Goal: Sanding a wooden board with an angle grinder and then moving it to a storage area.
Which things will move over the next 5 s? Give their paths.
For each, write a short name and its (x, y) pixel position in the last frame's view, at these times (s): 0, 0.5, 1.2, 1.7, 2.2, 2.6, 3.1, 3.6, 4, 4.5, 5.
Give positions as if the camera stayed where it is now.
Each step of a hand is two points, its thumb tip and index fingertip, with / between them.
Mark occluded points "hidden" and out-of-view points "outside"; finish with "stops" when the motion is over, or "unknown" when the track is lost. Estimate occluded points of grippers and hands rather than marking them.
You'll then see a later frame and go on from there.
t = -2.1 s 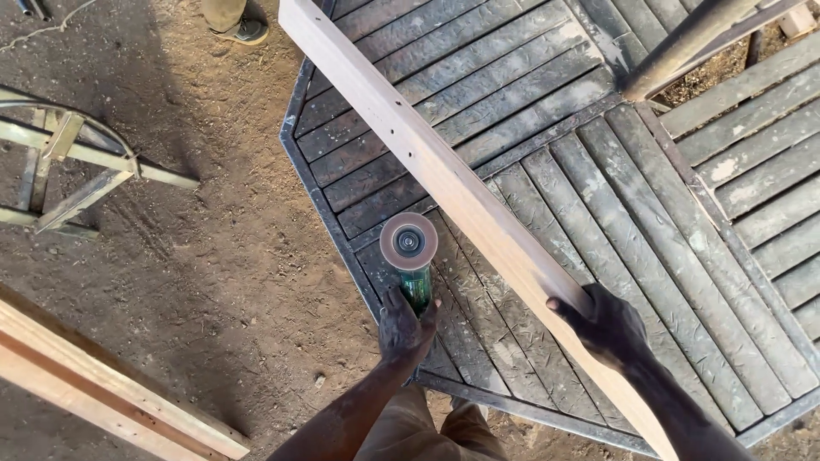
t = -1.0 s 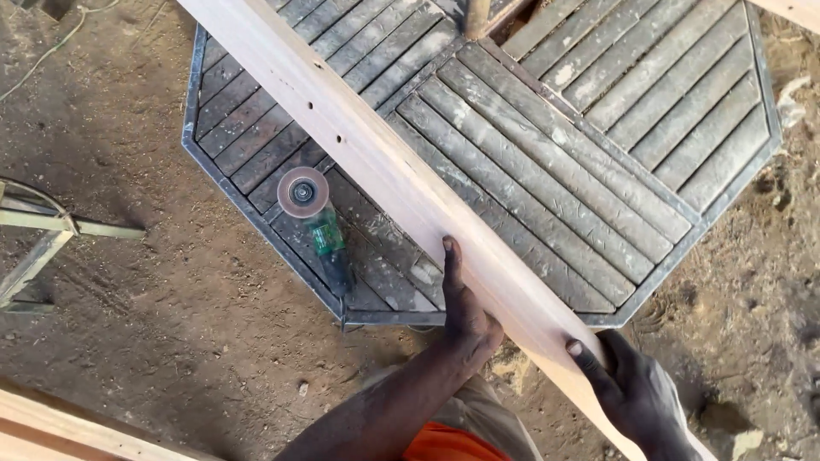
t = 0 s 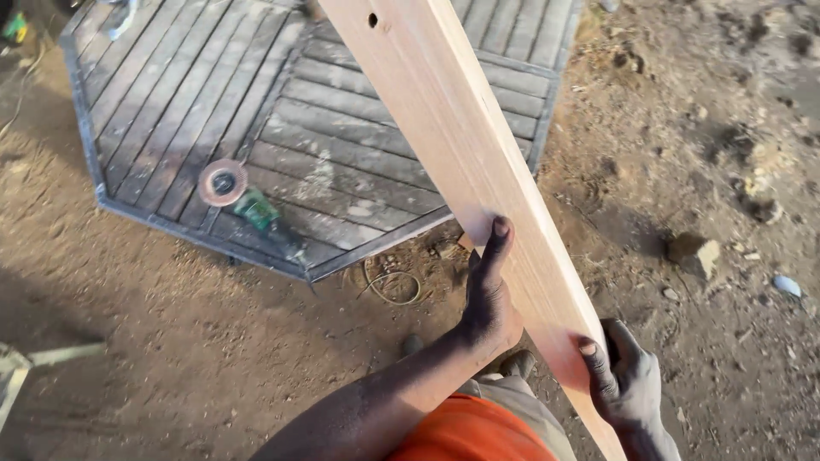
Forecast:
pale sanded wooden board: (461, 141) (813, 176) outside outside outside outside outside outside outside outside outside
left hand: (501, 226)/(512, 213) outside/(804, 246) outside outside outside outside outside outside outside outside outside
right hand: (585, 342)/(593, 348) (806, 380)/(787, 399) outside outside outside outside outside outside outside outside outside

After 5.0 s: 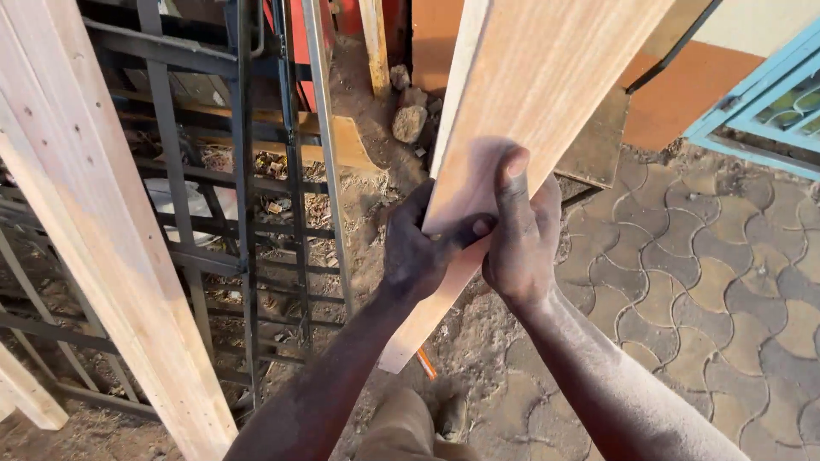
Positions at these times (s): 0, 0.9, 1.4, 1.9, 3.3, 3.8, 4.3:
pale sanded wooden board: (506, 128) outside outside outside (458, 37) stops
left hand: (494, 226)/(465, 203) (446, 55)/(437, 51) (454, 35)/(438, 26) (465, 24)/(450, 21) unknown
right hand: (526, 131)/(512, 140) outside (437, 4)/(459, 15) (448, 32)/(475, 26) unknown

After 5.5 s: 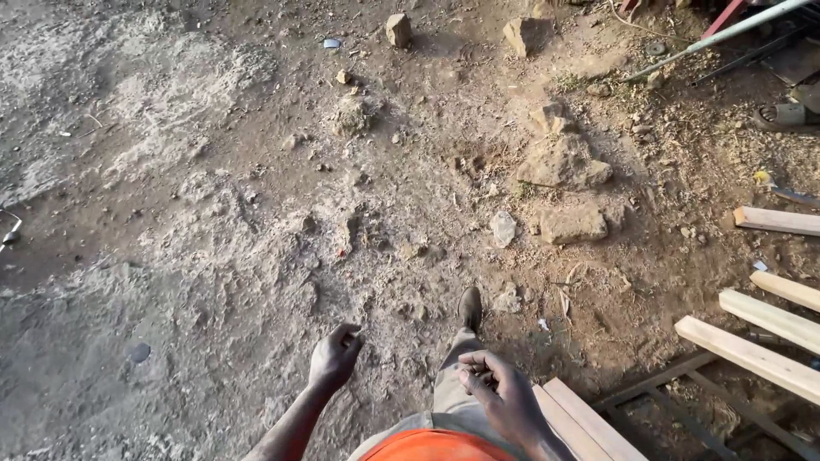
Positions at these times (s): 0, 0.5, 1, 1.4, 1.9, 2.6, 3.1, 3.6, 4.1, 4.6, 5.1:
left hand: (359, 339)/(360, 331) (377, 246)/(374, 248) (388, 111)/(390, 113) outside outside outside outside outside outside outside outside
right hand: (462, 374)/(458, 361) (496, 118)/(492, 123) (480, 5)/(478, 12) outside outside outside outside outside outside outside outside

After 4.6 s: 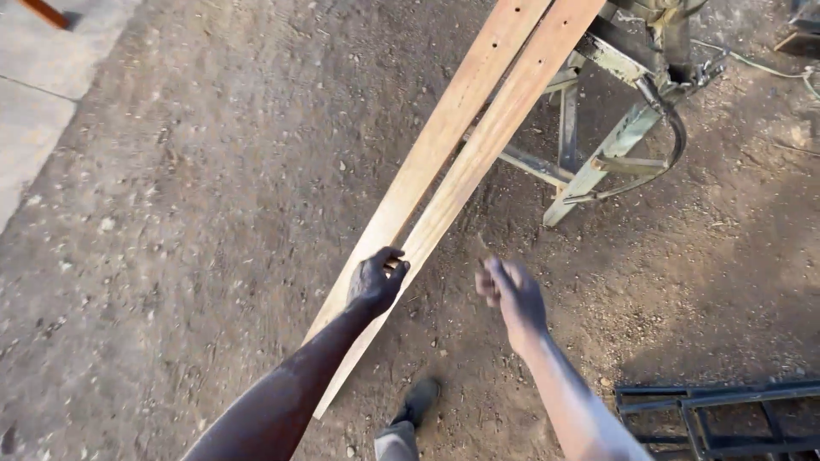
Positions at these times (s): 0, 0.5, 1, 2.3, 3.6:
tan wooden board with holes: (500, 128) (506, 109) (576, 132) hidden outside
left hand: (405, 269)/(402, 260) (422, 330)/(421, 331) (398, 304)/(381, 289) outside outside
right hand: (495, 263)/(485, 276) (488, 151)/(494, 137) (510, 200)/(511, 205) outside outside

